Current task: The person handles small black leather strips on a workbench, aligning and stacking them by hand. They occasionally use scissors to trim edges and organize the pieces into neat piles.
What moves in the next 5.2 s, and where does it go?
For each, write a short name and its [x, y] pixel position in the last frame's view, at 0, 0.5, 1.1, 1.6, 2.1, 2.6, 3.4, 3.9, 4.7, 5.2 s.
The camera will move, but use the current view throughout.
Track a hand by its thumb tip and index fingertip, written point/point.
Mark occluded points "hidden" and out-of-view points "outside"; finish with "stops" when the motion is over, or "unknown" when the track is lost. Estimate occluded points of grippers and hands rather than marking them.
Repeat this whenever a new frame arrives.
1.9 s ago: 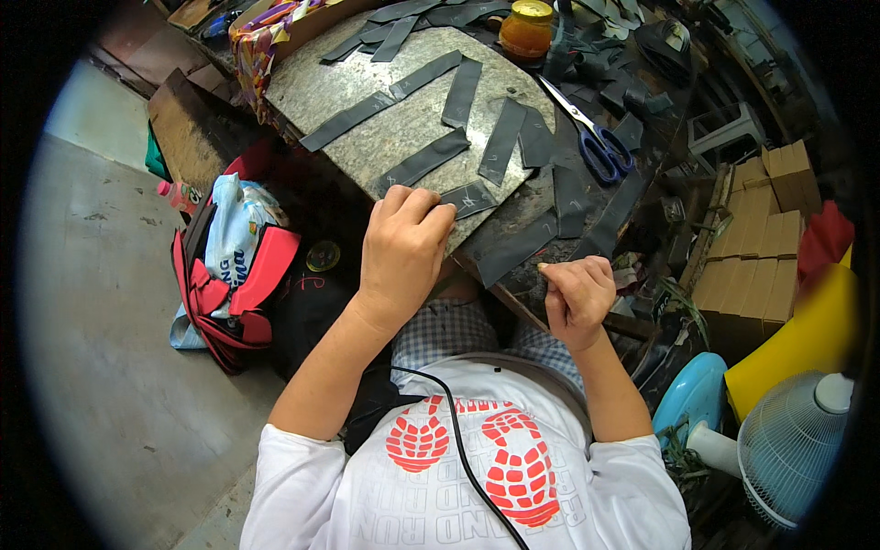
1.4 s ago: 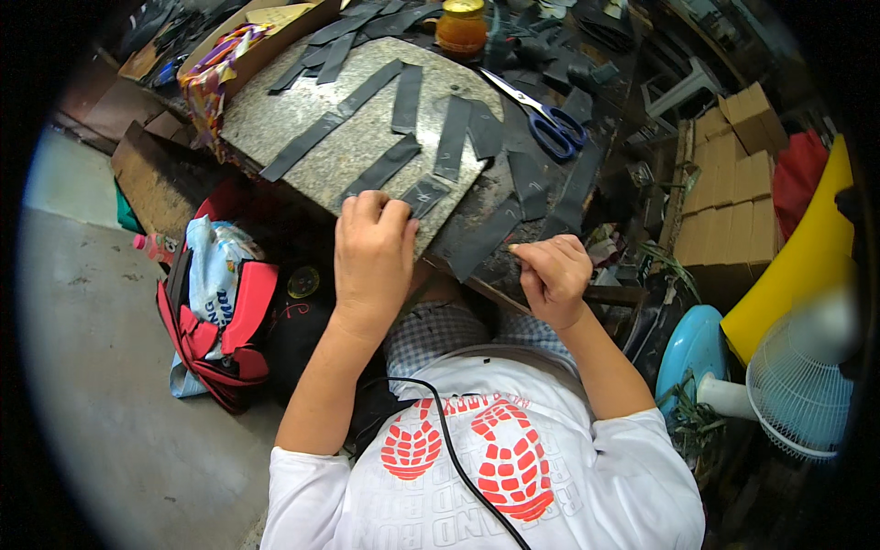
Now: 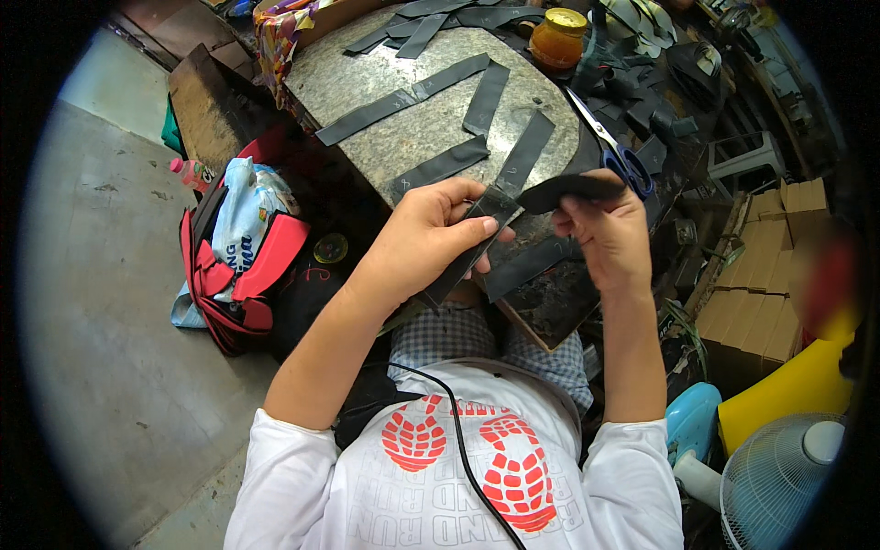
short black leather strip: [470, 242] [462, 266] [462, 270] [467, 272] [495, 299] hidden hidden hidden hidden hidden
wide black leather strip: [567, 190] [552, 199] [551, 204] [547, 208] [568, 248] [557, 340] [528, 310] [529, 303] [526, 303] [521, 310]
short black leather strip: [525, 151] [525, 151] [525, 151] [525, 151] [525, 151] [531, 155] [510, 220] [522, 226] [523, 233] [519, 237]
left hand: [494, 224]/[496, 211] [497, 235]/[505, 228] [500, 239]/[504, 230] [502, 223]/[506, 231] [519, 266]/[511, 270] [518, 169]/[512, 155] [497, 229]/[510, 210] [510, 230]/[527, 214] [513, 242]/[529, 224] [508, 274]/[522, 225]
right hand: [565, 193]/[569, 174] [542, 210]/[554, 192] [539, 215]/[555, 200] [538, 217]/[552, 200] [546, 262]/[559, 241] [549, 345]/[542, 326] [539, 300]/[553, 288] [541, 285]/[563, 269] [536, 282]/[555, 269] [531, 288]/[550, 279]

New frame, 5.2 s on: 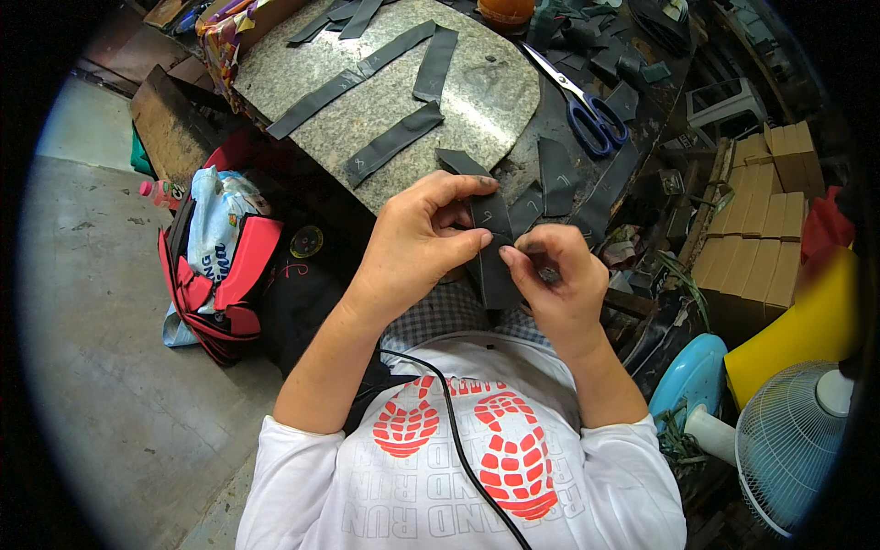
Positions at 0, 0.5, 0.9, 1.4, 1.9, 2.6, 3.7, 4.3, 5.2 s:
wide black leather strip: [499, 278] [499, 286] [502, 274] [504, 278] [510, 270] [521, 242] outside [349, 8] [349, 8]
short black leather strip: [484, 201] [472, 197] [486, 200] [487, 204] [516, 195] [539, 186] hidden hidden hidden
short black leather strip: [395, 143] [395, 143] [395, 143] [395, 143] [395, 143] [395, 143] [395, 143] [395, 143] [377, 127]
short black leather strip: [314, 103] [314, 103] [314, 103] [314, 103] [314, 103] [314, 103] [314, 103] [336, 81] [320, 95]
left hand: [480, 241]/[488, 188] [468, 212]/[475, 180] [475, 214]/[493, 188] [483, 246]/[495, 194] [477, 249]/[493, 175] [492, 274]/[493, 215] [348, 31]/[337, 24] [343, 95]/[334, 77] [366, 133]/[349, 115]
right hand: [506, 253]/[524, 241] [506, 268]/[529, 255] [509, 254]/[533, 240] [509, 248]/[528, 235] [502, 253]/[513, 251] [533, 196]/[532, 210] [485, 263]/[478, 250] stops

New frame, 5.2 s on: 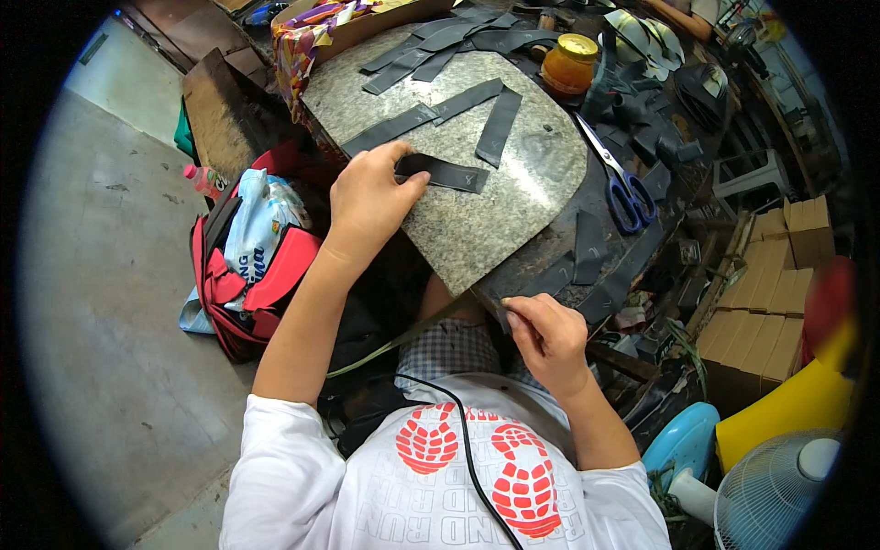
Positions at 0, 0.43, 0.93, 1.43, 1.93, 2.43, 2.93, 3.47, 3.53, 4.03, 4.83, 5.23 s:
short black leather strip: [440, 172] [433, 167] [421, 164] [419, 167] [419, 167] [428, 162] [419, 167] stops
short black leather strip: [546, 282] [546, 282] [546, 282] [554, 275] [529, 219] [481, 206] [499, 203] [520, 213] [519, 215] [495, 217] [503, 218] [507, 222]
wide black leather strip: [590, 247] [590, 247] [590, 247] [585, 241] [613, 243] [531, 259] [536, 275] [538, 279] [538, 279] [536, 284] [516, 296] [519, 299]
left hand: [426, 174]/[413, 153] [472, 228]/[473, 180] [470, 205]/[465, 157] [533, 299]/[525, 280] [504, 244]/[507, 217] [403, 201]/[417, 177] [497, 227]/[497, 219] [499, 217]/[507, 209] [504, 223]/[510, 211] [487, 219]/[502, 202] [494, 228]/[510, 210] [503, 254]/[510, 215]
right hand: [511, 311]/[511, 300] [507, 314]/[508, 301] [500, 337]/[503, 323] [602, 245]/[614, 232] [611, 228]/[616, 211] [542, 266]/[562, 219] [552, 272]/[558, 253] [551, 281]/[550, 262] [551, 280]/[549, 262] [553, 261]/[552, 253] [526, 257]/[524, 268] [524, 259]/[523, 270]

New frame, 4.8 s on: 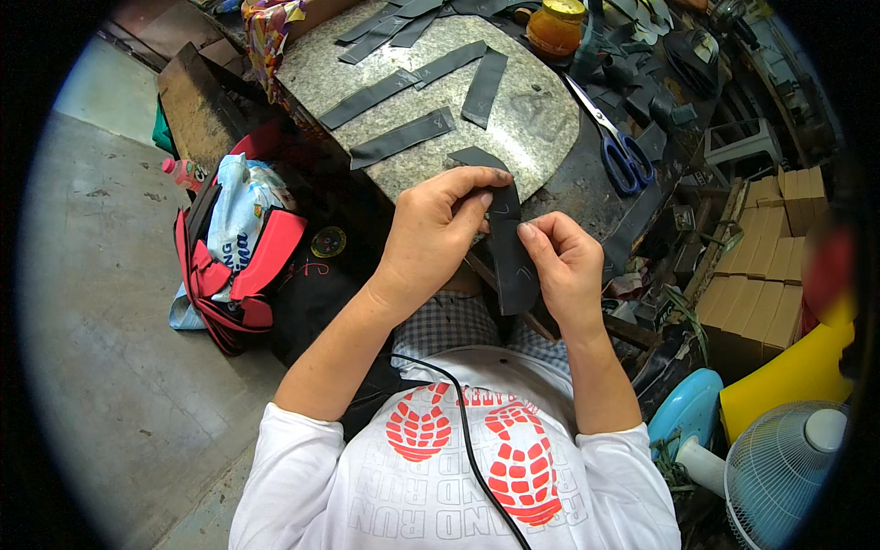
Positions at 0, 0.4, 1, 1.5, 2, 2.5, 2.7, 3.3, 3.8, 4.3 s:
short black leather strip: [495, 186] [499, 189] [485, 206] [525, 202] [493, 164] [511, 170] [522, 167] [504, 148] stops
wide black leather strip: [513, 268] [516, 271] [480, 283] [512, 251] [475, 248] [487, 245] [485, 238] [460, 222] stops
long black leather strip: [628, 230] [628, 230] [628, 230] [628, 230] [628, 230] [625, 239] [626, 233] [593, 235] [578, 248] [623, 215]
left hand: [486, 196]/[502, 177] [497, 223]/[502, 182] [482, 250]/[490, 192] [501, 237]/[534, 207] [463, 195]/[496, 159] [492, 221]/[503, 177] [495, 202]/[509, 163] [566, 274]/[575, 210] [550, 277]/[568, 214] [434, 146]/[437, 124]
right hand: [521, 225]/[519, 237] [519, 229]/[519, 240] [489, 256]/[496, 256] [603, 254]/[619, 249] [626, 258]/[633, 254] [608, 269]/[622, 257] [612, 267]/[623, 253] [591, 268]/[609, 245] [594, 264]/[568, 241] [612, 225]/[598, 237]

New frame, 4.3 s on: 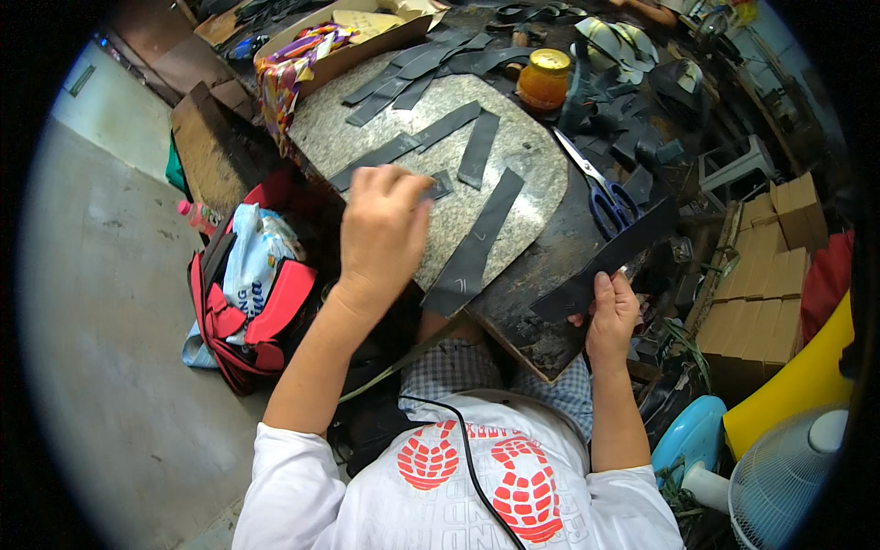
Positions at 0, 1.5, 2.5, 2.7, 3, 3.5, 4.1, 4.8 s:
long black leather strip: [605, 264] [607, 258] [564, 266] [564, 252] [571, 225] [575, 167] [575, 167] hidden
left hand: [435, 208]/[436, 188] [457, 227]/[458, 203] [473, 236]/[462, 202] [471, 230]/[461, 199] [472, 227]/[459, 198] [451, 149]/[428, 99] [385, 134]/[373, 108] [385, 136]/[369, 119]
right hand: [600, 271]/[588, 283] [561, 290]/[595, 257] [554, 302]/[559, 291] [564, 279]/[563, 266] [584, 263]/[596, 218] [540, 209]/[529, 181] [533, 215]/[520, 193] [448, 75]/[436, 57]

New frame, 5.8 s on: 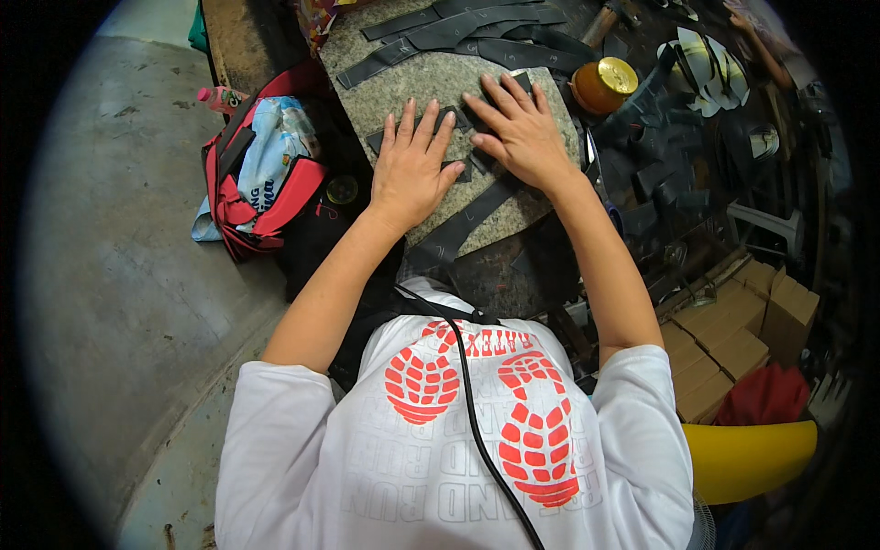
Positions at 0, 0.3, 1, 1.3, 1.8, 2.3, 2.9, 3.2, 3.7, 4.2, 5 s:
wide black leather strip: [443, 33] [443, 33] [448, 38] [482, 45] [472, 57] [477, 56] [449, 96] [457, 96] [457, 96] hidden hidden
short black leather strip: [447, 172] [448, 187] [451, 228] stops
short black leather strip: [408, 131] [426, 164] [449, 198] stops
short black leather strip: [498, 99] [519, 142] [519, 175] stops
short black leather strip: [492, 148] [503, 184] [525, 219] stops
long black leather strip: [461, 39] [461, 39] [461, 39] [443, 91] [442, 139] [480, 141] stops
long black leather strip: [516, 54] [516, 54] [516, 54] [516, 54] [516, 54] [516, 54] [516, 54] [516, 54] [495, 60] [445, 99] [449, 102]
long black leather strip: [553, 39] [553, 39] [553, 39] [553, 39] [553, 39] [553, 39] [553, 39] [553, 39] [553, 39] [553, 39] [458, 29]
left hand: [457, 164]/[450, 113] [471, 206]/[472, 153] [409, 77]/[401, 43] [406, 123]/[406, 100] [409, 147]/[409, 135] [430, 128]/[417, 103] [378, 128]/[387, 105] [366, 96]/[377, 83] [462, 59]/[460, 41] [377, 116]/[367, 105] [431, 38]/[427, 20]
right hand: [476, 137]/[471, 95] [499, 190]/[494, 145] [495, 109]/[495, 89] [480, 104]/[465, 70] [499, 107]/[488, 90] [538, 107]/[534, 91] [528, 88]/[520, 76] [543, 100]/[536, 91] [530, 62]/[521, 38] [504, 85]/[510, 73] [473, 21]/[476, 3]

